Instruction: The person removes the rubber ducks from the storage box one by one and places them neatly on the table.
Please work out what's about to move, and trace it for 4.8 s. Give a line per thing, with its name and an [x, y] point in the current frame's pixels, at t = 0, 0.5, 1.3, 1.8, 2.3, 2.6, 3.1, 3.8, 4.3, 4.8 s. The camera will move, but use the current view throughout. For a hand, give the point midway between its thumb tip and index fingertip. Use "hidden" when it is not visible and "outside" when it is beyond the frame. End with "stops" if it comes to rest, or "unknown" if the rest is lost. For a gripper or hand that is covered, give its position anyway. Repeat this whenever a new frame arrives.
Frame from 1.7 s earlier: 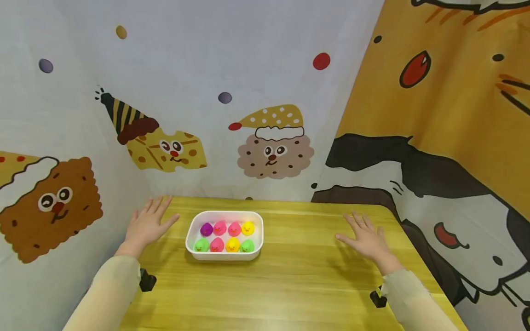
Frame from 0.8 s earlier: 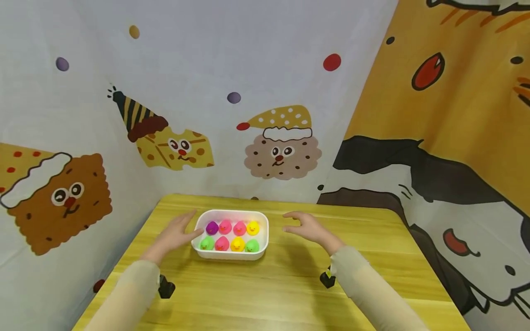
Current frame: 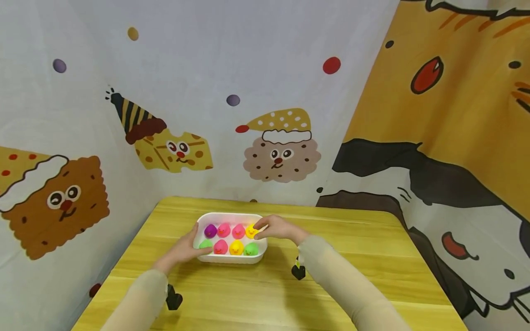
green rubber duck: [251, 249] [251, 249] [252, 251] [251, 251] [250, 249] [250, 245] [254, 237] [264, 228] [276, 224] [283, 226]
right hand: [256, 233] [250, 242] [248, 251] [249, 252] [249, 248] [250, 245] [253, 239] [265, 229] [276, 225] [284, 227]

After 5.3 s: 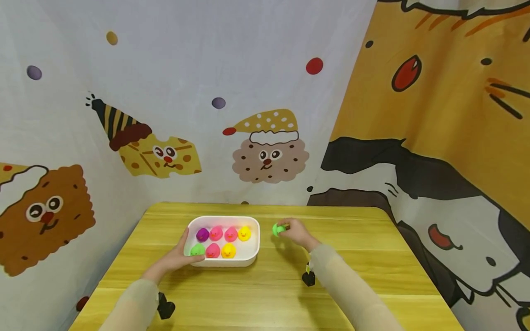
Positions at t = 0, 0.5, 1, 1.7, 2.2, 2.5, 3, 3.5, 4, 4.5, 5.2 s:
right hand: [278, 231] [279, 236] [278, 237] [276, 233] [270, 225] [265, 223] [252, 223] [246, 225] [243, 230] stops

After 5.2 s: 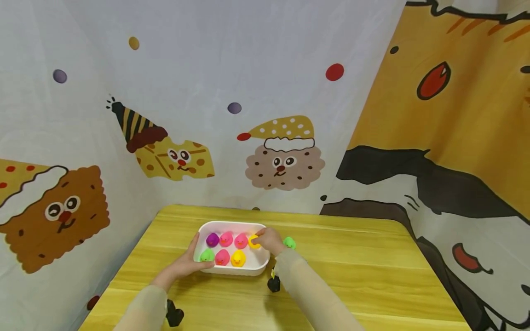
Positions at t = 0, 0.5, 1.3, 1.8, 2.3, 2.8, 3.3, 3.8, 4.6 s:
yellow rubber duck: [254, 242] [254, 240] [256, 236] [256, 231] [264, 228] [274, 226] [287, 227] [297, 228] [306, 233]
right hand: [254, 241] [255, 239] [257, 235] [257, 231] [264, 227] [276, 224] [287, 227] [298, 228] [307, 232]

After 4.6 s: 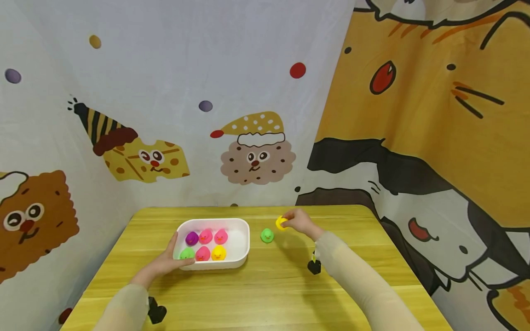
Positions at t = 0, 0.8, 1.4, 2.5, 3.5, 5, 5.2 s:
yellow rubber duck: [282, 222] [287, 228] [287, 230] [285, 234] stops
right hand: [283, 222] [287, 227] [288, 230] [286, 233] [285, 235] [268, 222] [264, 221]

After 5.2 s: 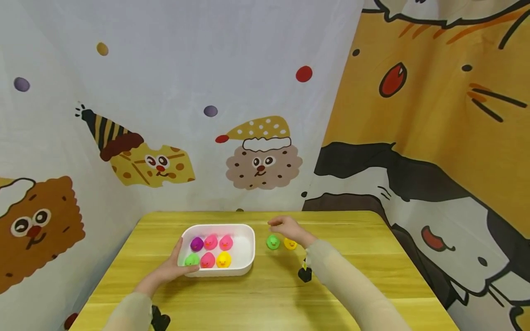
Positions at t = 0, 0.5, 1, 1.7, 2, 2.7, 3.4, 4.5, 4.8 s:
right hand: [270, 227] [258, 229] [248, 233] [238, 238] [234, 241] [223, 249] [220, 257] [221, 256] [222, 252]

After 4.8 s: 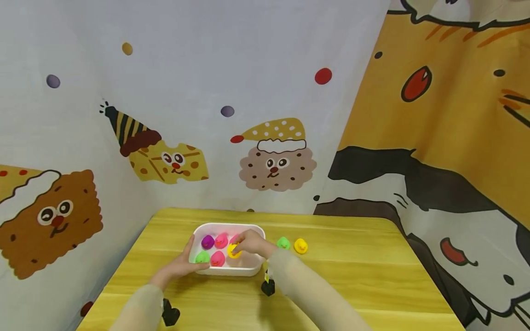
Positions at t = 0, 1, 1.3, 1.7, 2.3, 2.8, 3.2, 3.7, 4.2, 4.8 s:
yellow rubber duck: [234, 251] [246, 238] [254, 234] [263, 230] [277, 228] [291, 227] [302, 228] [309, 232] [315, 238] [318, 242]
right hand: [233, 251] [246, 237] [254, 233] [263, 229] [277, 226] [292, 226] [303, 228] [310, 231] [316, 236] [320, 242]

